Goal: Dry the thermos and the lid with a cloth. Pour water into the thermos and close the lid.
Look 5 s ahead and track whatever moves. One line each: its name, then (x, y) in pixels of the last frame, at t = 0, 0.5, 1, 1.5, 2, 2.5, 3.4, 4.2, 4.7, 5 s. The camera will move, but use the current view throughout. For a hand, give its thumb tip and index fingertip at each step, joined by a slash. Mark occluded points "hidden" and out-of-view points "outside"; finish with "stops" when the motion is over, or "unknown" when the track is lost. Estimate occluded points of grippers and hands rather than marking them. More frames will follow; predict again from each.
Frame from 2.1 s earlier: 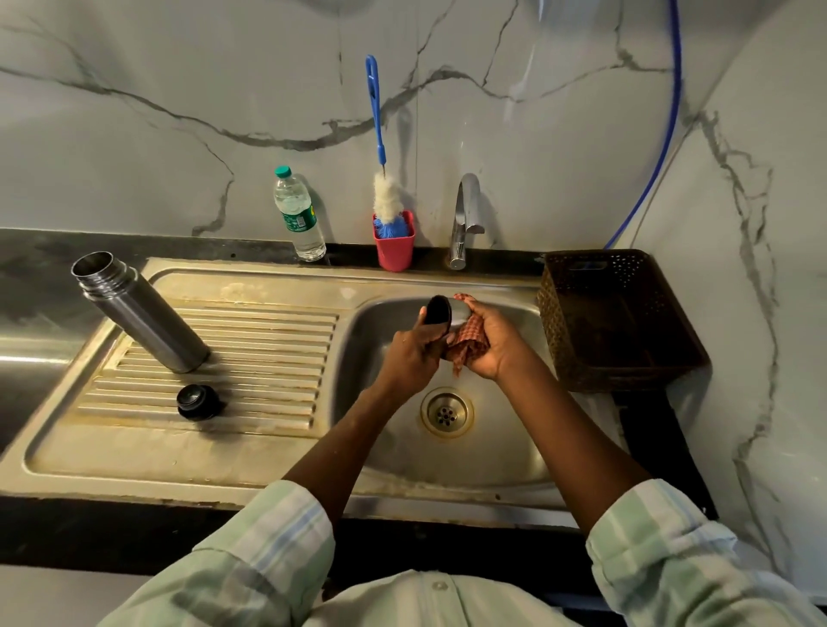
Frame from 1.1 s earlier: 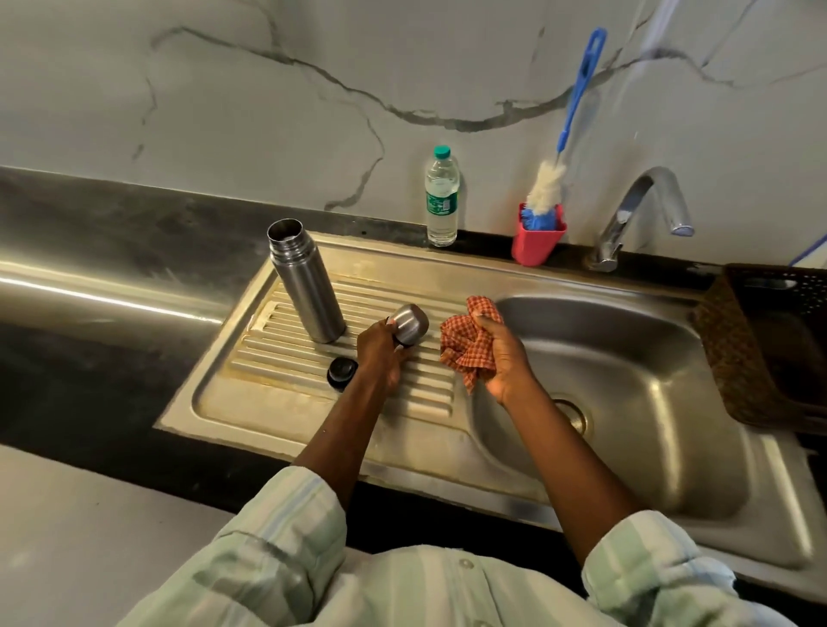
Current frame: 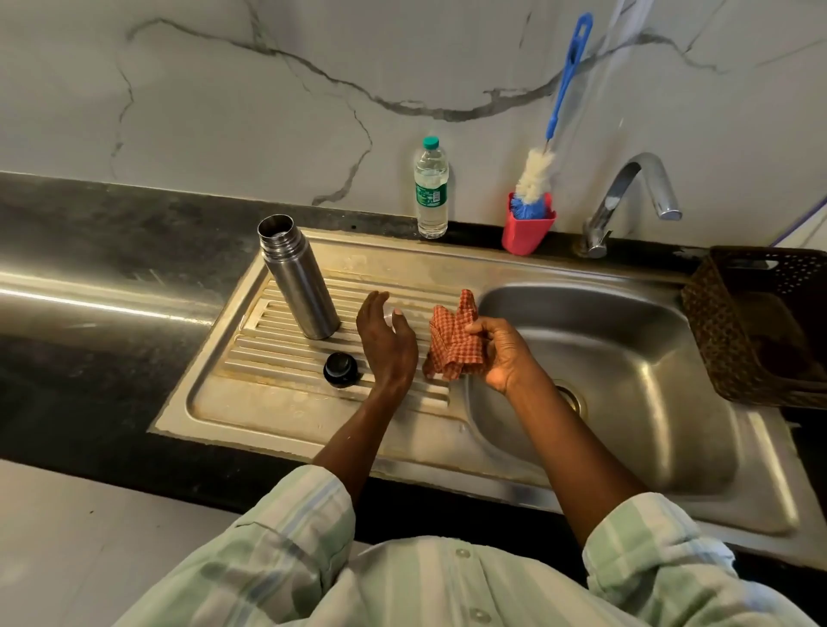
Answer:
red checkered cloth: (454, 339) (632, 343) outside (775, 331) stops
clear plastic water bottle: (432, 191) (432, 191) (432, 191) (432, 191) (432, 191) (432, 191) (428, 192) (497, 364) (513, 389) (510, 377)
green bottle cap: (430, 142) (430, 142) (430, 142) (430, 142) (430, 142) (430, 142) (427, 145) (506, 310) (567, 357) (566, 345)
left hand: (396, 312)/(385, 294) (597, 308)/(604, 327) (742, 326)/(749, 323) (757, 324)/(744, 319) (615, 301)/(623, 313) (429, 245)/(432, 248) (401, 208)/(399, 182) (528, 391)/(495, 338) (539, 418)/(514, 375) (525, 414)/(513, 366)
right hand: (465, 334)/(454, 328) (643, 329)/(633, 323) outside (781, 326)/(781, 325) (676, 303)/(662, 289) (504, 257)/(492, 254) (415, 186)/(440, 161) (476, 364)/(508, 327) (532, 335)/(579, 367) (540, 326)/(567, 354)

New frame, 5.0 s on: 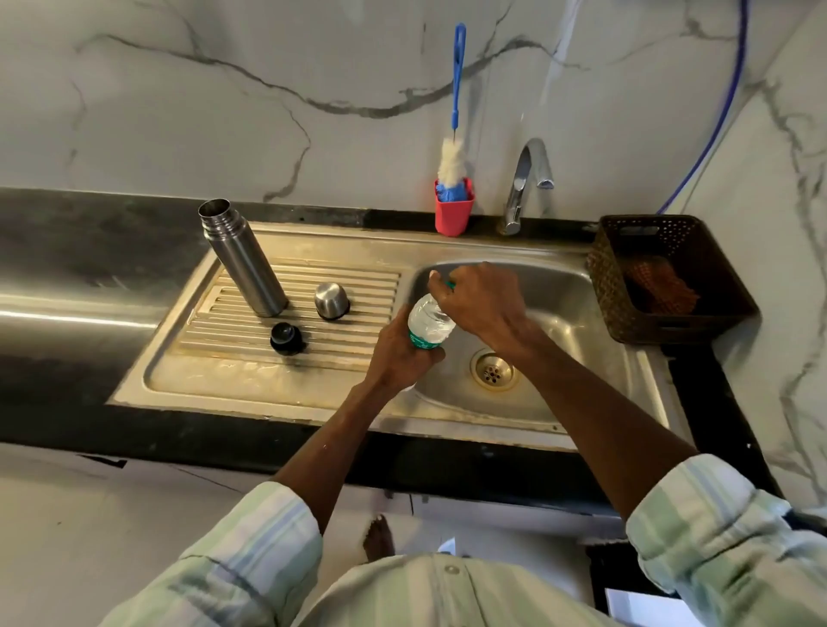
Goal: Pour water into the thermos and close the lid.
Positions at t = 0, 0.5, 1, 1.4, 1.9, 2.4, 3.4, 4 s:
clear plastic water bottle: (428, 328) (426, 316) (422, 314) (419, 317) (403, 320) (292, 318) (165, 232) (167, 226)
green bottle cap: (450, 284) (446, 275) (443, 266) (438, 272) (428, 258) (347, 280) hidden hidden
left hand: (438, 356)/(427, 317) (437, 339)/(424, 304) (436, 337)/(422, 302) (434, 341)/(420, 306) (425, 344)/(405, 304) (318, 311)/(296, 290) (192, 240)/(169, 204) (190, 232)/(173, 197)
right hand: (434, 273)/(456, 294) (424, 267)/(447, 277) (414, 269)/(439, 277) (435, 283)/(421, 258) (424, 274)/(415, 254) (333, 264)/(333, 276) (192, 235)/(229, 206) (195, 235)/(227, 206)

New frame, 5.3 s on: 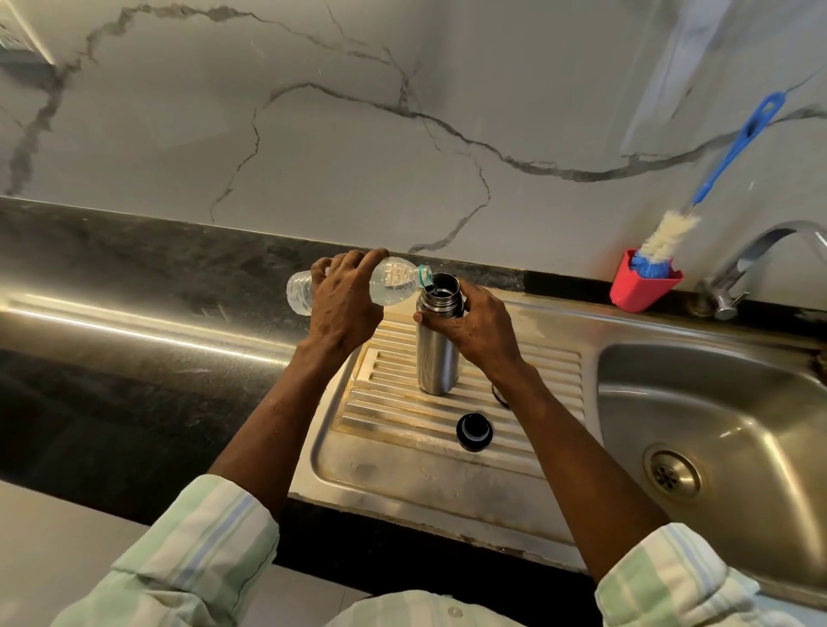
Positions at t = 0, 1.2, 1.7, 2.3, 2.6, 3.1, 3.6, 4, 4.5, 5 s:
clear plastic water bottle: (358, 284) (357, 276) (357, 273) (357, 271) (356, 269) (356, 268) (356, 264) stops
left hand: (384, 304)/(381, 259) (370, 303)/(382, 253) (367, 302)/(384, 251) (366, 302)/(383, 250) (368, 302)/(384, 250) (362, 300)/(383, 247) stops

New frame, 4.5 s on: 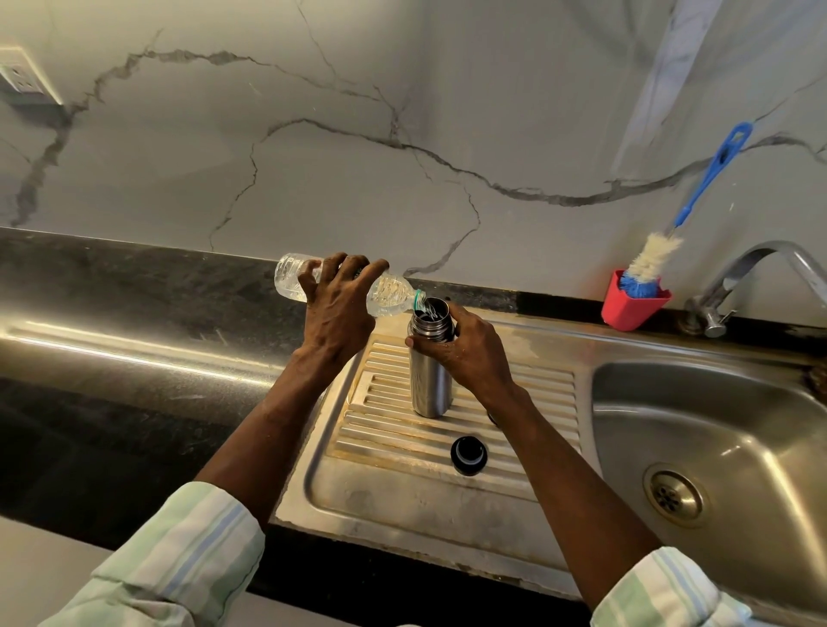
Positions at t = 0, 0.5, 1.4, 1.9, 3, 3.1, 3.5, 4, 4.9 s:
clear plastic water bottle: (349, 287) (349, 285) (349, 282) (348, 281) (348, 275) (347, 276) (348, 273) (349, 269) (359, 247)
left hand: (357, 321)/(377, 270) (354, 320)/(377, 269) (357, 316)/(379, 268) (357, 314)/(378, 266) (364, 313)/(382, 263) (363, 314)/(382, 264) (366, 313)/(383, 263) (362, 311)/(384, 262) (362, 277)/(397, 254)

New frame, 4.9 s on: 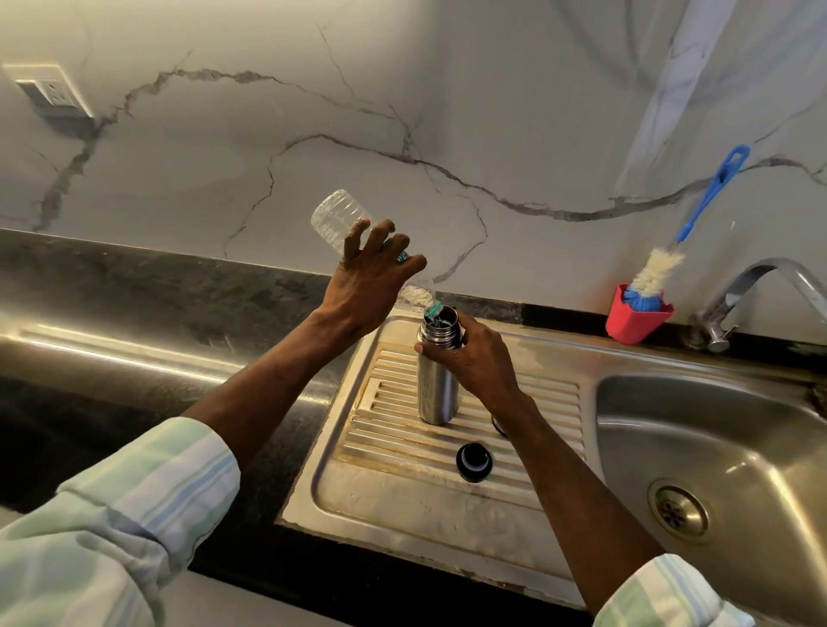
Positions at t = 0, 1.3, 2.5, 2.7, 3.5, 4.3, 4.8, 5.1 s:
clear plastic water bottle: (372, 255) (368, 294) (585, 438) (586, 438) (555, 396) (513, 337) (529, 352) (557, 389)
green bottle cap: hidden (496, 337) (571, 345) (567, 338) (555, 309) (511, 299) (543, 281) (575, 320)
left hand: (374, 284)/(408, 263) (389, 312)/(372, 267) (615, 461)/(574, 404) (609, 456)/(579, 399) (573, 394)/(539, 369) (525, 332)/(504, 327) (543, 349)/(522, 339) (581, 397)/(559, 374)
right hand: (418, 343)/(439, 311) (471, 338)/(474, 337) (618, 393)/(592, 372) (624, 365)/(605, 377) (571, 372)/(568, 370) (513, 310)/(501, 298) (535, 285)/(529, 281) (559, 321)/(549, 317)

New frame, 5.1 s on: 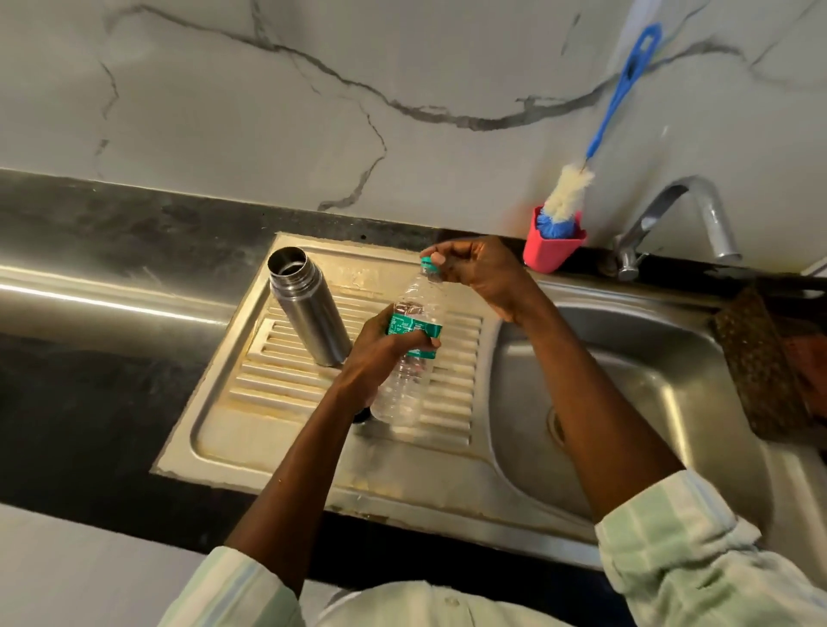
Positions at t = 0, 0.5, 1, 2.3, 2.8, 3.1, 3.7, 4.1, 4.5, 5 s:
clear plastic water bottle: (411, 339) (429, 374) (448, 359) (477, 209) stops
green bottle cap: (429, 262) (453, 303) (473, 290) (484, 160) stops
black thermos stopper: (360, 415) (360, 415) (360, 415) hidden hidden hidden (351, 403) (347, 363) (348, 274) (271, 250)
left hand: (438, 345)/(431, 317) (456, 391)/(450, 346) (473, 364)/(465, 329) (479, 229)/(452, 208) (444, 259)/(440, 251) (371, 348)/(373, 339) (301, 392)/(304, 386) (288, 367)/(289, 361) (290, 321)/(271, 276) (324, 303)/(300, 254)
right hand: (429, 260)/(422, 254) (456, 301)/(460, 290) (474, 285)/(468, 278) (483, 251)/(490, 219) (484, 273)/(474, 259) (432, 348)/(417, 344) (343, 430)/(350, 375) (332, 383)/(350, 352) (333, 296)/(359, 244) (268, 276)/(267, 213)

